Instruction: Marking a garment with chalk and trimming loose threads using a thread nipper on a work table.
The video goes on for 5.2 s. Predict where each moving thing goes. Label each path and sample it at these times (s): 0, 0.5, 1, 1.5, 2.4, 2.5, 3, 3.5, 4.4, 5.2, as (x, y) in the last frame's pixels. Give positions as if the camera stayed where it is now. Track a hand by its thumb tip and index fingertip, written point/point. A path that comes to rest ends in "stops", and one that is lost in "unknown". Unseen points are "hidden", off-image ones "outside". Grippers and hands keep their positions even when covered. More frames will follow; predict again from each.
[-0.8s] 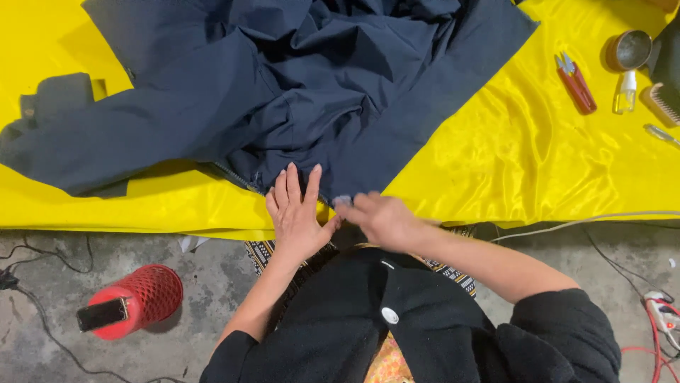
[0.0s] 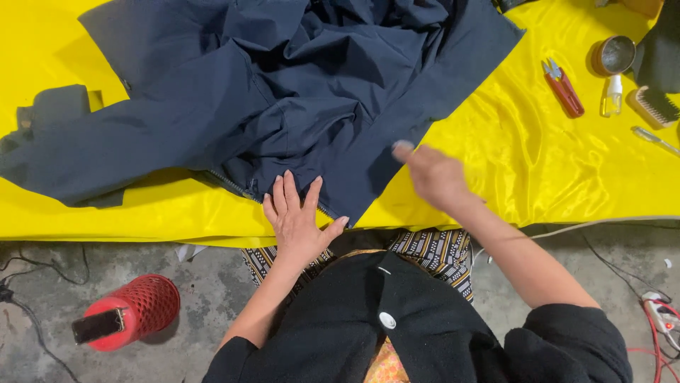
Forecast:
cloth-tipped dauber with wooden handle: (404, 151) (393, 134) (396, 90) (390, 84) (324, 124) (313, 156) (331, 190) (376, 141) (398, 153) (628, 49)
left hand: (344, 218)/(319, 181) (343, 219)/(319, 180) (342, 220)/(319, 183) (336, 179)/(318, 115) (323, 188)/(298, 117) (321, 191)/(299, 119) (317, 204)/(319, 138) (333, 185)/(319, 134) (334, 197)/(328, 132) (337, 195)/(331, 129)
right hand: (404, 160)/(397, 153) (396, 147)/(386, 139) (400, 105)/(387, 97) (395, 98)/(385, 85) (328, 154)/(316, 138) (321, 165)/(306, 152) (340, 198)/(324, 187) (381, 157)/(372, 141) (404, 166)/(390, 151) (621, 55)/(631, 40)

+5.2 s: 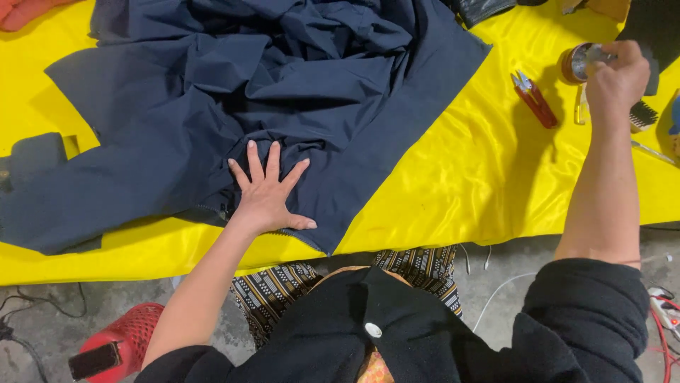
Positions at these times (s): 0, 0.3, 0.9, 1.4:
cloth-tipped dauber with wooden handle: (597, 57) (587, 66) (576, 99) (576, 99)
red thread nipper: (534, 100) (534, 100) (530, 94) (346, 175)
left hand: (316, 221)/(306, 156) (317, 220)/(307, 154) (308, 199)/(291, 174) (257, 229)/(275, 222)
right hand: (595, 61)/(603, 46) (579, 72)/(585, 63) (519, 89)/(534, 103) (346, 194)/(349, 176)

